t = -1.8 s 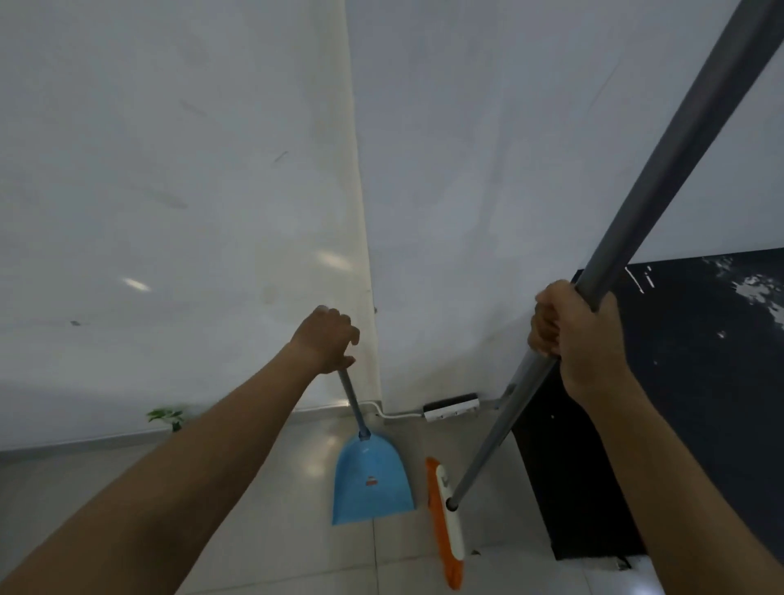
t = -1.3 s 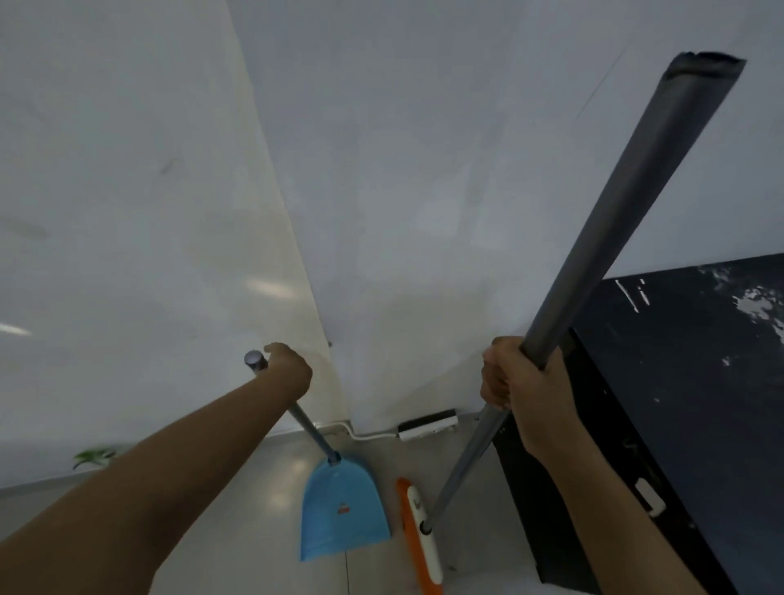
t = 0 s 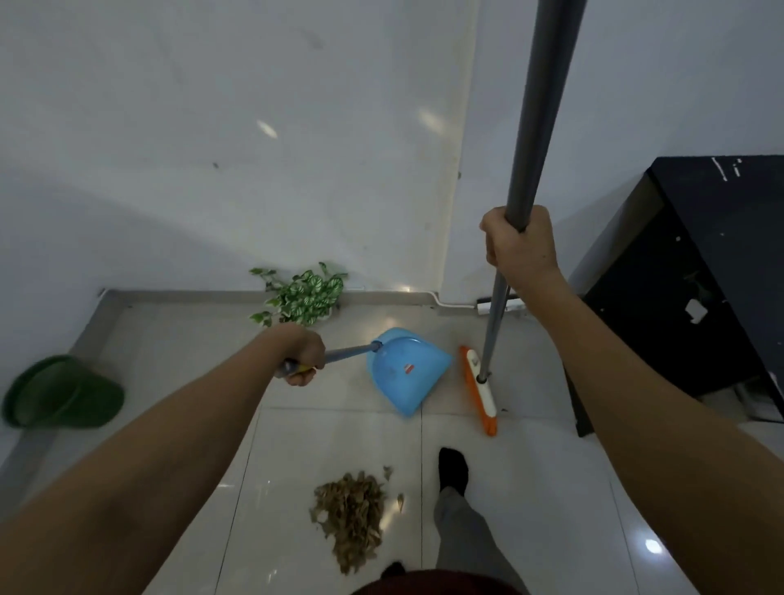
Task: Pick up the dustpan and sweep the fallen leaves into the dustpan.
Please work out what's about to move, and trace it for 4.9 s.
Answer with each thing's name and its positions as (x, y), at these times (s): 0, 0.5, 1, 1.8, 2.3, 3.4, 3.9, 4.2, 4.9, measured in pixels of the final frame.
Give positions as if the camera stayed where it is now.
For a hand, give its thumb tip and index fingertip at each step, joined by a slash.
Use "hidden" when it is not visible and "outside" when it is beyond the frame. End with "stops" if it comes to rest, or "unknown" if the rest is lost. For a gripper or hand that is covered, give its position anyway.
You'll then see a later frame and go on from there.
blue long-handled dustpan: (403, 367) (332, 441) (276, 471) (239, 536) stops
orange broom with gray handle: (514, 243) (420, 365) (331, 456) (180, 482) (137, 488) (61, 580) (263, 454) (374, 399) (249, 480)
left hand: (315, 363)/(312, 367) (182, 572)/(187, 574) outside outside outside outside (96, 424)/(68, 477) (295, 388)/(285, 417) (118, 467)/(86, 522)
right hand: (483, 220)/(487, 238) (384, 341)/(394, 365) (298, 429)/(320, 458) (156, 456)/(166, 477) (112, 466)/(123, 482) (156, 540)/(159, 550) (314, 440)/(318, 452) (394, 400)/(398, 404) (297, 462)/(300, 471)

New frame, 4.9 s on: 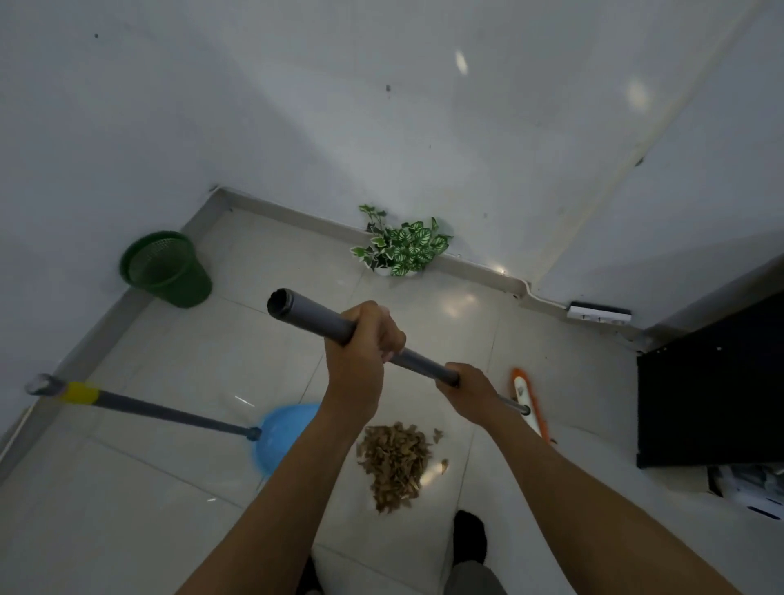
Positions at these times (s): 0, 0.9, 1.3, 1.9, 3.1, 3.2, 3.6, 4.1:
orange broom with gray handle: (441, 374) (191, 426) (277, 467) (158, 416) outside outside outside outside
pile of dry brown leaves: (394, 462) (320, 501) (304, 528) (251, 505) (209, 490) (214, 489) (184, 471) (204, 467)
left hand: (392, 311)/(374, 346) outside (158, 368)/(127, 413) (28, 297)/outside outside outside outside outside
right hand: (441, 382)/(445, 390) (234, 406)/(250, 428) (305, 455)/(322, 467) (221, 414)/(214, 430) (97, 408)/(93, 419) (95, 407)/(89, 420) (64, 385)/(61, 398) (107, 397)/(88, 415)

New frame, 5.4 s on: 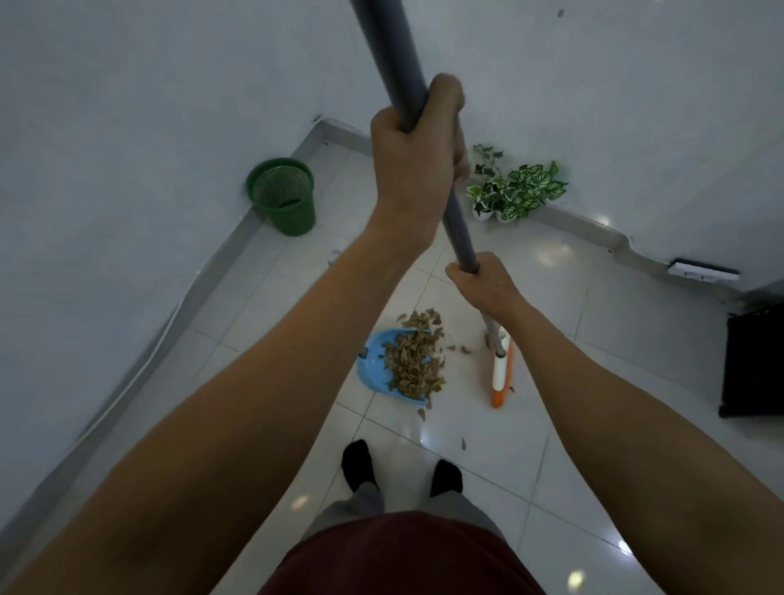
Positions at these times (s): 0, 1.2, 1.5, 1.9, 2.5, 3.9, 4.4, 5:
orange broom with gray handle: (467, 259) (291, 260) (326, 259) (427, 283) (392, 253) (588, 181) (571, 163) (512, 160)
pile of dry brown leaves: (414, 359) (361, 361) (397, 362) stops
left hand: (455, 111)/(448, 133) (196, 78)/(177, 126) (240, 72)/(207, 123) (390, 195)/(380, 226) (331, 86)/(310, 118) (643, 8)/(667, 52) (502, 200)/(488, 190) (316, 306)/(294, 308)
right hand: (452, 271)/(469, 278) (309, 276)/(317, 284) (341, 276)/(358, 282) (428, 300)/(443, 305) (391, 276)/(405, 279) (521, 199)/(565, 200) (535, 159)/(550, 179) (482, 157)/(499, 174)

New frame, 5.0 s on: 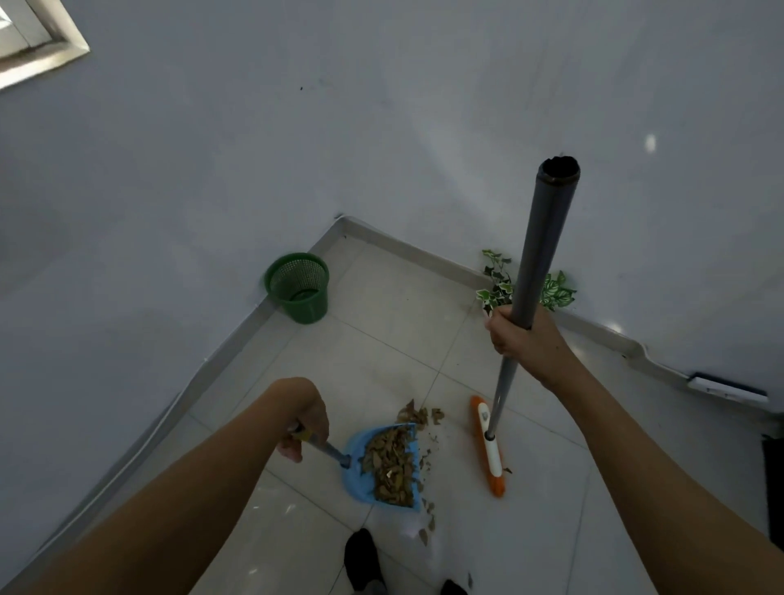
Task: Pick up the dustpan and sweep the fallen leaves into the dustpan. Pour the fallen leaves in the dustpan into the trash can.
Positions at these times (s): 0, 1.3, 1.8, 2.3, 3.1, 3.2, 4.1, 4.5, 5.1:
blue long-handled dustpan: (369, 466) (347, 456) (314, 377) (298, 341) (296, 270) (298, 269) (302, 262) (298, 265) (308, 251)
orange broom with gray handle: (517, 331) (523, 331) (452, 217) (406, 148) (403, 123) (404, 120) (414, 113) (420, 118) (438, 121)
pile of dry brown leaves: (390, 465) (357, 436) (322, 367) (296, 337) (279, 277) (282, 278) (292, 272) (288, 276) (297, 263)
left hand: (314, 446)/(291, 443) (282, 524)/(287, 536) (253, 430)/(261, 437) (280, 401)/(286, 408) (353, 294)/(360, 289) (354, 290)/(361, 284) (397, 277)/(404, 276) (414, 270)/(411, 276) (427, 263)/(420, 269)
right hand: (487, 324)/(505, 343) (494, 318)/(512, 330) (427, 206)/(444, 215) (385, 146)/(402, 149) (382, 121)/(396, 120) (384, 119)/(399, 117) (393, 112)/(412, 110) (400, 115)/(416, 115) (419, 119)/(433, 121)

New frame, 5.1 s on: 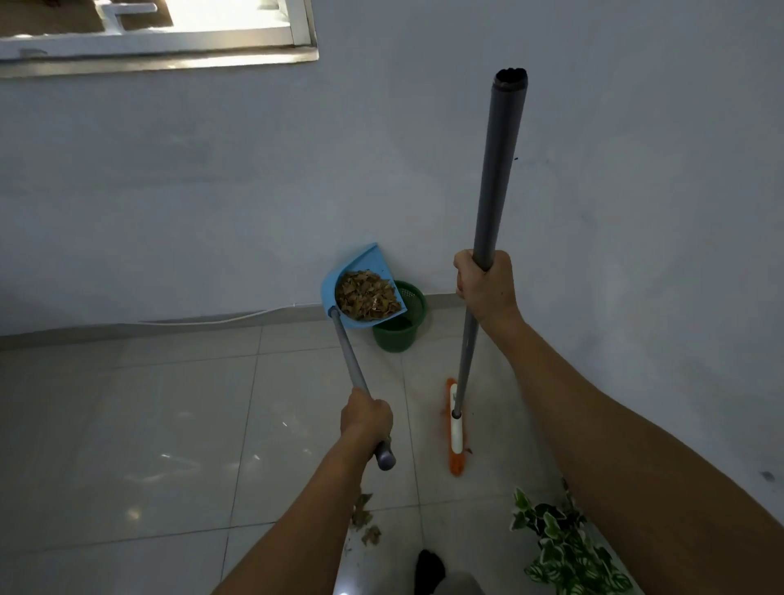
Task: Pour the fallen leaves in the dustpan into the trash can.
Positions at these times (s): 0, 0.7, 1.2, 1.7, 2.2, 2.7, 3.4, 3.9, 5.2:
blue long-handled dustpan: (358, 294) (364, 285) (366, 283) (400, 288) (397, 275) (395, 282) (407, 281) (364, 297) (198, 510)
orange broom with gray handle: (479, 281) (521, 269) (525, 262) (532, 262) (520, 262) (511, 266) (510, 273) (447, 315) (276, 523)
pile of dry brown leaves: (366, 296) (395, 292) (396, 290) (430, 310) (395, 327) stops
left hand: (373, 405)/(370, 402) (420, 416)/(400, 401) (437, 432)/(408, 408) (437, 443)/(416, 410) (418, 441)/(399, 402) (408, 447)/(391, 404) (398, 408)/(389, 385) (280, 411)/(290, 405) outside
right hand: (455, 262)/(469, 277) (497, 253)/(517, 267) (500, 248)/(521, 260) (506, 246)/(526, 261) (495, 248)/(516, 260) (485, 250)/(503, 265) (483, 256)/(501, 272) (417, 297)/(435, 314) (262, 489)/(251, 536)

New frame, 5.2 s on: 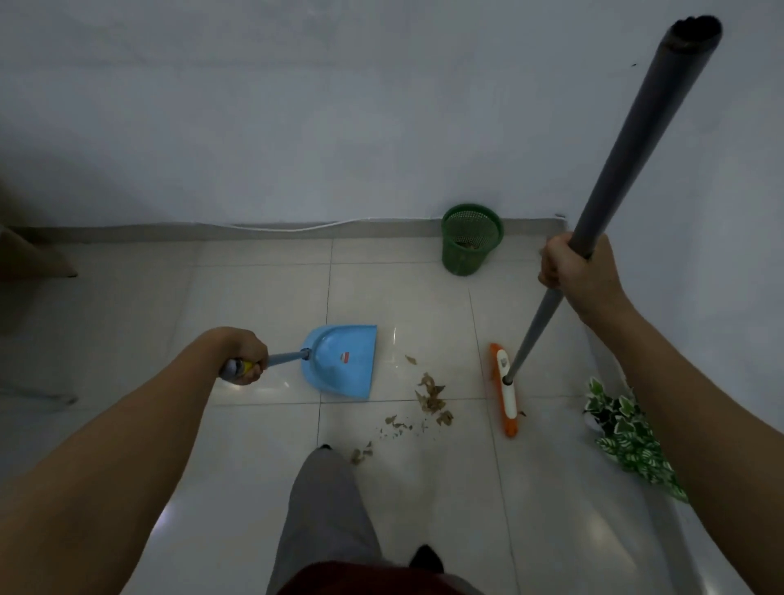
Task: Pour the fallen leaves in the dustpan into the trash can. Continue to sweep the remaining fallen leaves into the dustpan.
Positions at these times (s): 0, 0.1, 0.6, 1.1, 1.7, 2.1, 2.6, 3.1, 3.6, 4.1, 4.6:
blue long-handled dustpan: (338, 359) (337, 357) (351, 329) (355, 311) (336, 295) (342, 283) stops
orange broom with gray handle: (572, 265) (570, 258) (539, 257) (510, 253) (482, 242) (444, 227) (381, 194) (334, 303) (325, 338) (420, 188) (428, 108)
left hand: (258, 368)/(255, 374) (254, 348)/(248, 357) (304, 244)/(299, 247) (304, 204)/(297, 209) (314, 177)/(303, 187) (333, 138)/(330, 145) (414, 94)/(383, 101) (402, 207)/(344, 196) (406, 268)/(361, 235) (508, 86)/(461, 64) outside
right hand: (543, 251)/(557, 270) (545, 248)/(557, 264) (530, 241)/(527, 248) (505, 237)/(498, 246) (479, 228)/(470, 236) (439, 207)/(435, 217) (400, 211)/(390, 221) (358, 307)/(340, 320) (347, 350)/(329, 360) (430, 212)/(421, 221) (433, 135)/(436, 158)

